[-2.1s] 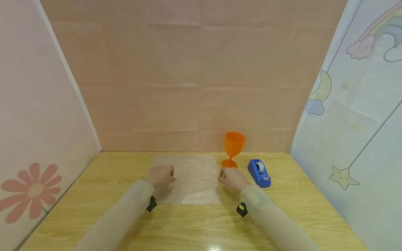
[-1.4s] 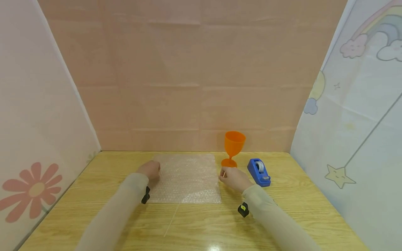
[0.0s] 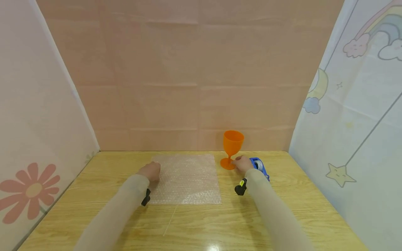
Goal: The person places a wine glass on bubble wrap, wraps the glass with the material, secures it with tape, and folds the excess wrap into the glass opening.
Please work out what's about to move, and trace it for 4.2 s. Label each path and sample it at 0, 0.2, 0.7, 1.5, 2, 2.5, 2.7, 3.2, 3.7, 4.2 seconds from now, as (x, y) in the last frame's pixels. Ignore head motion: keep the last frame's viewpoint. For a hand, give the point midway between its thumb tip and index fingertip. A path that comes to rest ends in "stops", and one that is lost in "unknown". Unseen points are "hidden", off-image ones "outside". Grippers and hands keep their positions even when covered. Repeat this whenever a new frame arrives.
clear bubble wrap sheet: (185, 178) (185, 178) (185, 178) (185, 178) (185, 178) (185, 178) (186, 178) (193, 179) (202, 181) (207, 183)
left hand: (159, 179) (159, 178) (159, 178) (159, 177) (159, 175) (158, 177) (159, 177) (167, 178) (178, 181) (181, 184)

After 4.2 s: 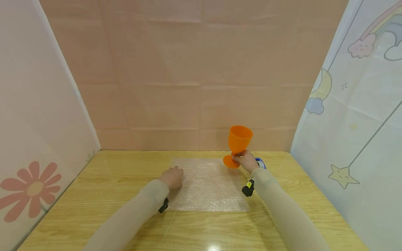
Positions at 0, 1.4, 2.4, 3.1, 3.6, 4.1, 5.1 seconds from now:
orange plastic wine glass: (238, 144) (229, 143) (198, 165) (198, 169) stops
left hand: (182, 184) (188, 179) (193, 181) (190, 181) (189, 179) (189, 179) (175, 173)
right hand: (236, 158) (226, 157) (198, 182) (197, 186) stops

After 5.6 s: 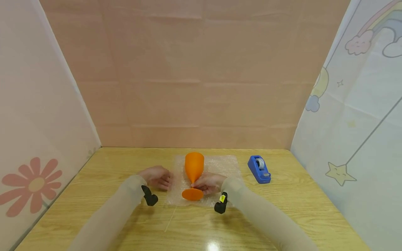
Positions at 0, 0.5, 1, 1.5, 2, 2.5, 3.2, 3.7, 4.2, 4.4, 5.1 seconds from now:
left hand: (173, 179) (180, 176) (188, 176) (191, 175) (191, 173) (190, 172) (191, 172) (193, 172) (196, 171) stops
right hand: (194, 189) (194, 189) (194, 188) (195, 188) (194, 187) (199, 180) (201, 171) (202, 172) (205, 172) (206, 172) (207, 166)

